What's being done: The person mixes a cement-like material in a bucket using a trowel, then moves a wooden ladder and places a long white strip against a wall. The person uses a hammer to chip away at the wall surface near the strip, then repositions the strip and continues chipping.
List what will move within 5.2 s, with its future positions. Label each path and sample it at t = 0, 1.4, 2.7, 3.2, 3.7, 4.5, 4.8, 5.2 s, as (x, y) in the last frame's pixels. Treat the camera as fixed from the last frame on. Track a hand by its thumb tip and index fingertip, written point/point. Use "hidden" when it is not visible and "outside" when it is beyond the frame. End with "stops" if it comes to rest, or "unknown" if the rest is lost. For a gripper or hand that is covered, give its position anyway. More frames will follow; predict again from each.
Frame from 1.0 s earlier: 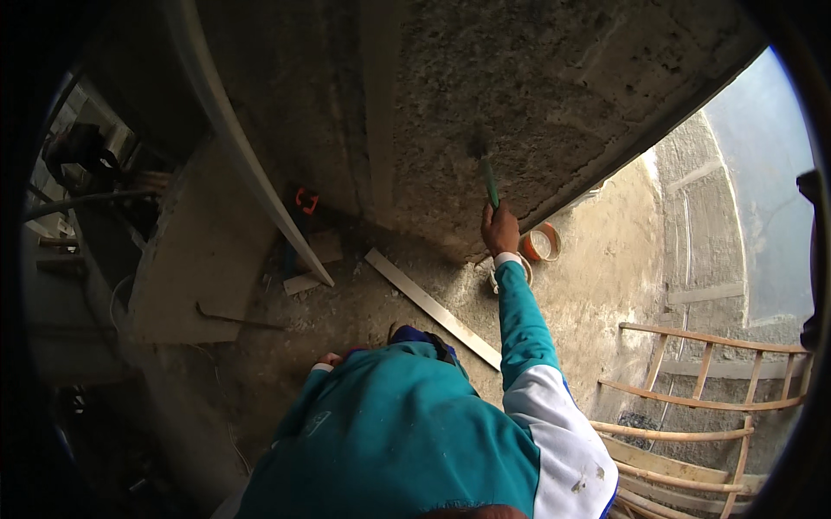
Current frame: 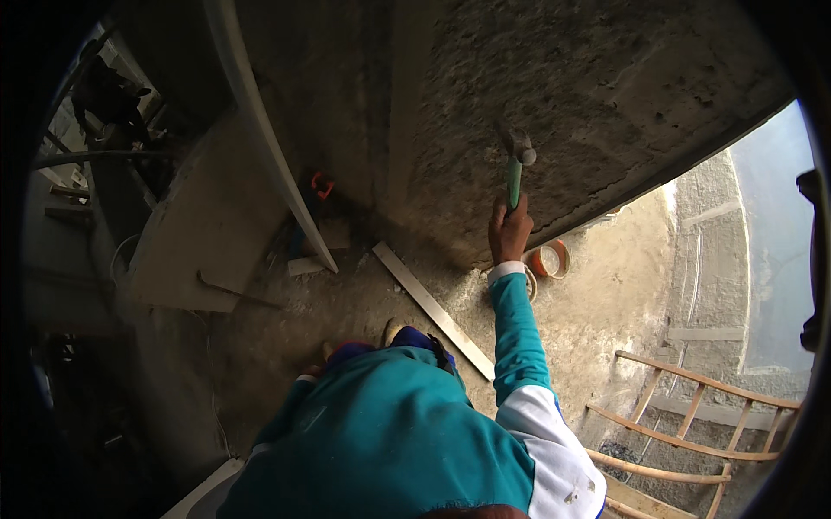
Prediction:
green-handled hammer: (514, 174) (480, 174) (360, 269) hidden hidden hidden hidden hidden
flat silver-white straightedge bar: (435, 310) (435, 310) (435, 310) (435, 310) (431, 311) (417, 294) (426, 269) (444, 248)
left hand: (326, 373)/(322, 372) (334, 371)/(335, 374) (331, 428)/(309, 428) (332, 425)/(313, 419) (336, 419)/(314, 413) (386, 243)/(379, 256) (377, 200)/(378, 214) (385, 180)/(390, 194)
right hand: (498, 201)/(508, 201) (483, 194)/(493, 195) (363, 282)/(366, 284) (400, 303)/(412, 297) (429, 318)/(437, 304) (440, 303)/(459, 282) (492, 315)/(474, 322) (530, 284)/(525, 280)

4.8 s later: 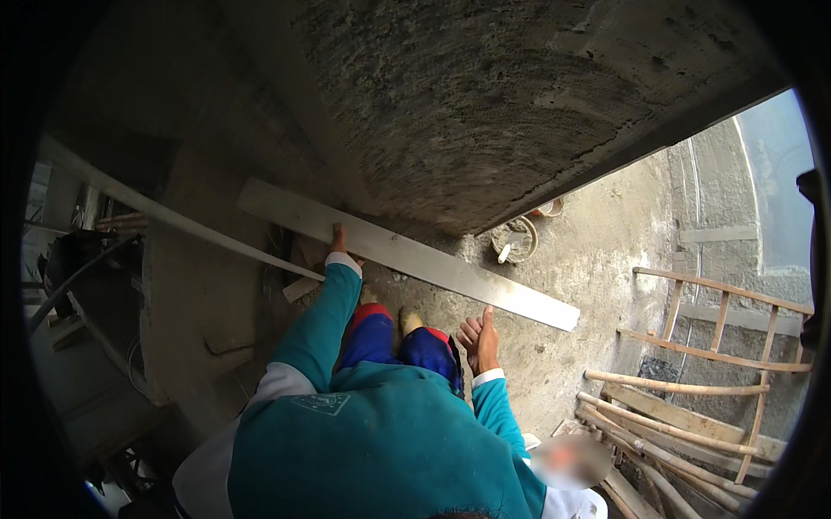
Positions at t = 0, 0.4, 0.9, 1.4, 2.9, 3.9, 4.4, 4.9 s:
flat silver-white straightedge bar: (415, 259) (427, 232) (433, 218) (438, 208) outside outside (251, 119) (278, 181)
left hand: (336, 223)/(344, 232) (336, 197)/(349, 206) (345, 189)/(350, 193) (332, 173)/(339, 176) outside unknown
right hand: (492, 309)/(477, 315) (525, 258)/(519, 253) (528, 227)/(521, 225) (560, 222)/(551, 215) (682, 190)/(659, 163) (620, 188)/(587, 162) (480, 275)/(481, 283) (477, 361)/(478, 369)

